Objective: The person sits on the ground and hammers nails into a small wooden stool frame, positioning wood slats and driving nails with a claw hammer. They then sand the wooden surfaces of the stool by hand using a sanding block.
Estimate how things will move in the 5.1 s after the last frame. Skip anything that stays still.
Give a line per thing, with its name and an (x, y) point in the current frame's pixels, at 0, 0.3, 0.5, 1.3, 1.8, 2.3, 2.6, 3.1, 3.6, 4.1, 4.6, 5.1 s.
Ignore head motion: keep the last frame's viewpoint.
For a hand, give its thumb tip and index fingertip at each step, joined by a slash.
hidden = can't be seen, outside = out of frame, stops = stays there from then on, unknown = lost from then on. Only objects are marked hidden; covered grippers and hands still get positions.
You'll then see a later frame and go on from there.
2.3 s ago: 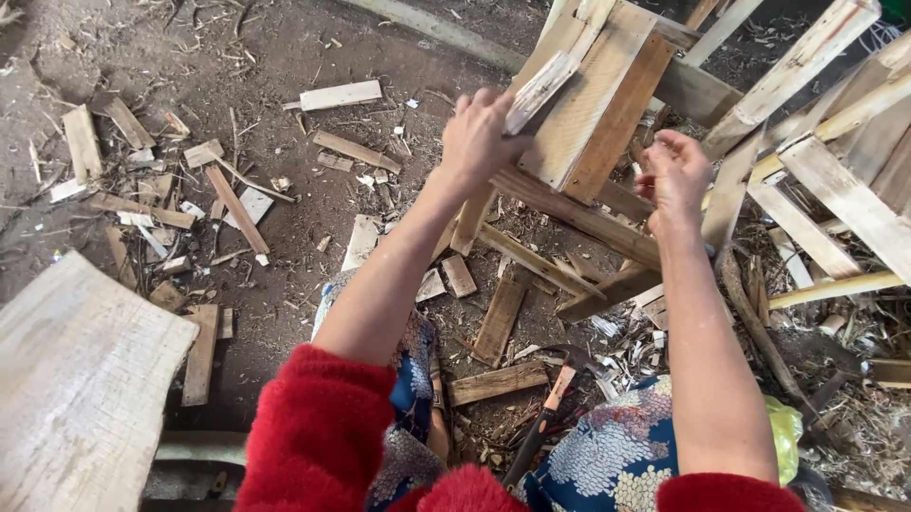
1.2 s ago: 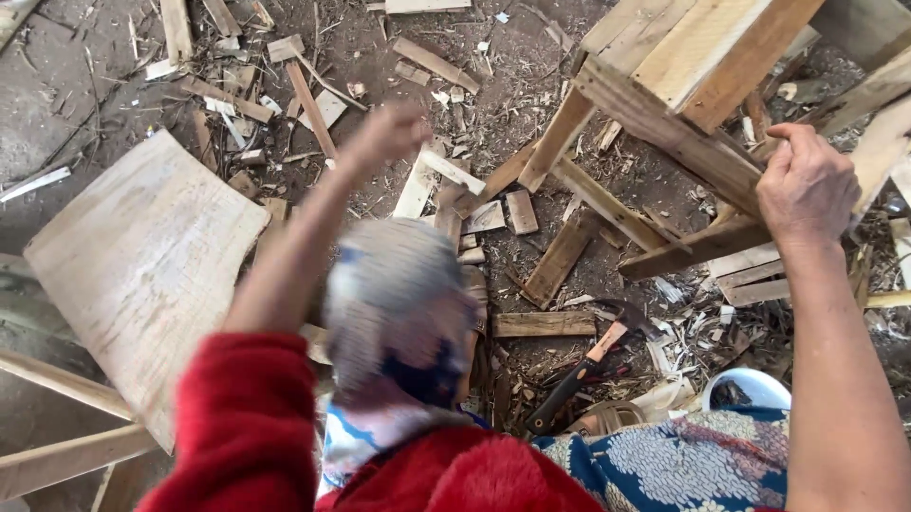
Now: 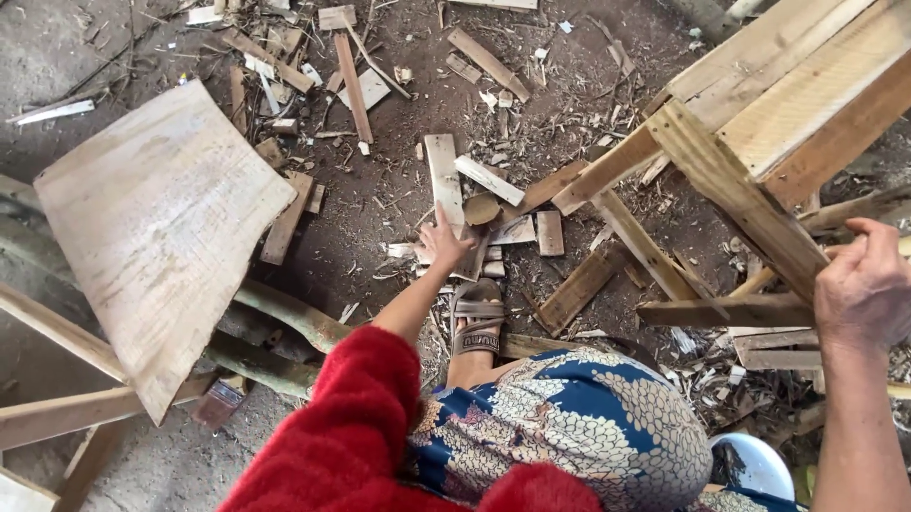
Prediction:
small wooden stool frame: (783, 121) (779, 123) (773, 128) (762, 160) (767, 147) (812, 135) (800, 140) (801, 183) (801, 200) (897, 157) (897, 157) (823, 130)
curled piece of sandpaper: (481, 209) (481, 209) (481, 209) (481, 209) (531, 185) (613, 146) (691, 49) (723, 101) (704, 145) outside (793, 236) (783, 231)
wide pale wood slat: (444, 178) (451, 176) (460, 165) (440, 193) (446, 176) stops
brown wood slat: (473, 253) (473, 253) (473, 253) (472, 221) (481, 191) stops
left hand: (477, 238)/(438, 197) (479, 234)/(456, 226) (476, 230)/(459, 215) (450, 233)/(445, 224) (542, 218)/(532, 186) (610, 169)/(615, 148) (668, 67)/(680, 66) (698, 125)/(715, 112) (679, 165)/(680, 164) (891, 216)/outside (666, 274)/(758, 267) (657, 315)/(761, 255)
right hand: (871, 239)/(855, 222) (867, 241)/(850, 225) (864, 244)/(847, 228) (877, 247)/(875, 225) (863, 240)/(853, 230) (909, 245)/(907, 234) outside outside outside outside (792, 282)/(777, 249) (789, 271)/(783, 228)

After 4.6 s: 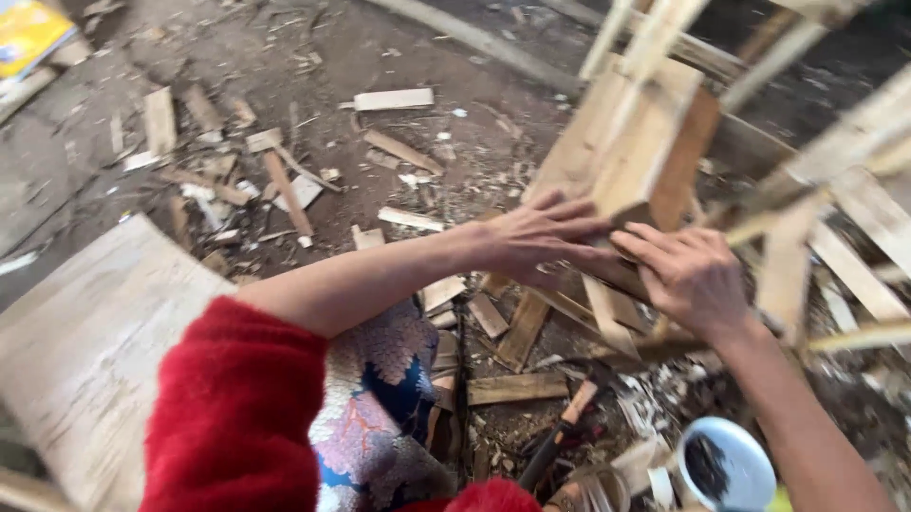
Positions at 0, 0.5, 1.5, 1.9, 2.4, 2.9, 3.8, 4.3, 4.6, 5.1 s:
small wooden stool frame: (633, 156) (599, 143) (618, 152) (611, 140) (611, 136) (608, 137) (599, 138) (598, 145) (600, 155) (603, 156)
curled piece of sandpaper: (631, 225) (618, 222) (638, 210) (629, 216) (623, 203) (618, 185) (608, 143) (610, 142) (626, 149) (656, 164)
left hand: (558, 281)/(615, 255) (563, 319)/(614, 246) (559, 307)/(616, 263) (567, 307)/(610, 263) (554, 300)/(609, 263) (550, 311)/(609, 266) (546, 314)/(610, 266) (554, 312)/(612, 262) (548, 298)/(609, 261) (553, 296)/(611, 256)
right hand: (644, 260)/(621, 237) (637, 253)/(620, 220) (662, 231)/(627, 224) (661, 256)/(626, 229) (649, 230)/(616, 213) (652, 212)/(611, 193) (614, 161)/(615, 166) (629, 156)/(615, 166) (651, 179)/(619, 156) (671, 194)/(648, 172)

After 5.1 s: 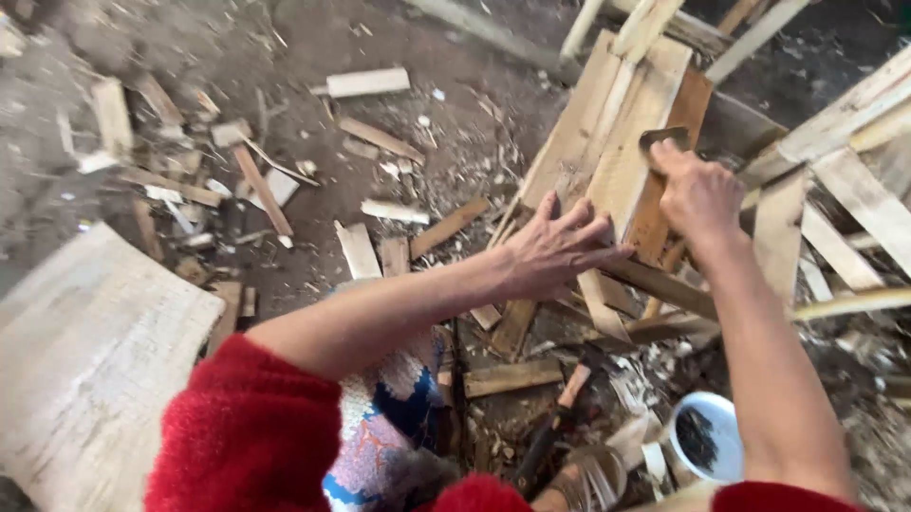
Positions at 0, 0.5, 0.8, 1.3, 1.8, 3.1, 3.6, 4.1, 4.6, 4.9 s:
small wooden stool frame: (623, 142) (633, 141) (634, 136) (639, 139) (647, 130) (635, 127) stops
curled piece of sandpaper: (663, 144) (667, 153) (655, 224) (671, 157) (683, 151) (683, 105) (677, 124) (669, 139) (663, 122) (658, 116)
left hand: (565, 285)/(626, 243) (578, 296)/(632, 238) (571, 286)/(631, 242) (603, 233)/(642, 186) (645, 157)/(691, 136) (623, 239)/(649, 232) (631, 227)/(652, 233) (617, 242)/(653, 219) (625, 252)/(644, 224) (622, 260)/(642, 226)
right hand: (677, 174)/(653, 151) (683, 183)/(659, 155) (674, 262)/(646, 225) (683, 191)/(662, 159) (701, 191)/(676, 181) (697, 137)/(670, 115) (683, 148)/(664, 129) (672, 165)/(660, 143) (664, 155)/(657, 128) (654, 143)/(649, 121)

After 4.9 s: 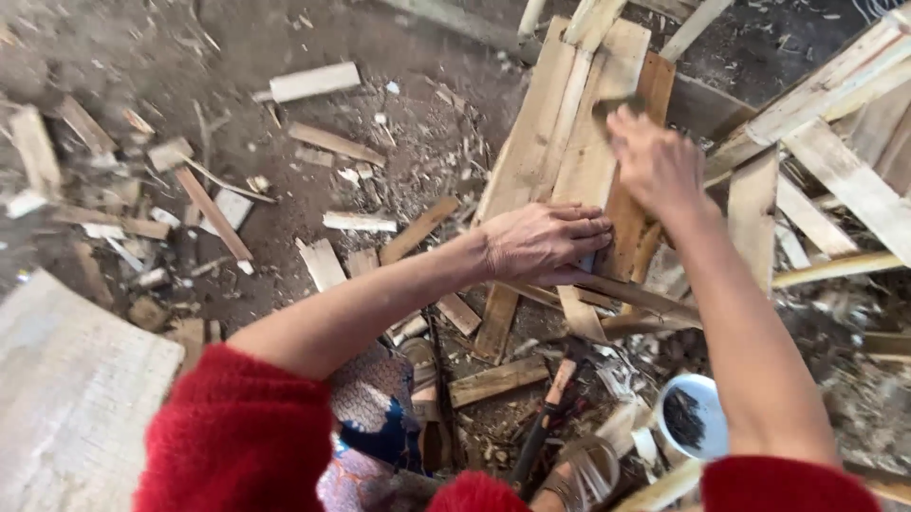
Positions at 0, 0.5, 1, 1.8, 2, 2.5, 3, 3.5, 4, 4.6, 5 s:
small wooden stool frame: (591, 135) (585, 136) (587, 138) (592, 134) (591, 142) (612, 144) (602, 146) stops
curled piece of sandpaper: (618, 112) (609, 104) (605, 93) (563, 154) (582, 85) (632, 101) (625, 93) (621, 141) (615, 144) (617, 178) (606, 191)
left hand: (593, 275)/(610, 237) (591, 277)/(608, 237) (591, 278)/(606, 239) (584, 272)/(595, 238) (597, 281)/(609, 238) (605, 278)/(626, 239) (590, 145)/(611, 100) (593, 151)/(622, 111) (605, 150)/(617, 85) (607, 154)/(634, 157) (626, 161)/(640, 163)
right hand: (616, 141)/(609, 117) (605, 139)/(599, 112) (601, 125)/(594, 97) (571, 192)/(554, 169) (577, 119)/(569, 89) (624, 131)/(616, 104) (604, 121)/(607, 96) (613, 179)/(605, 161) (616, 166)/(620, 146) (626, 201)/(622, 189) (605, 220)/(599, 205)

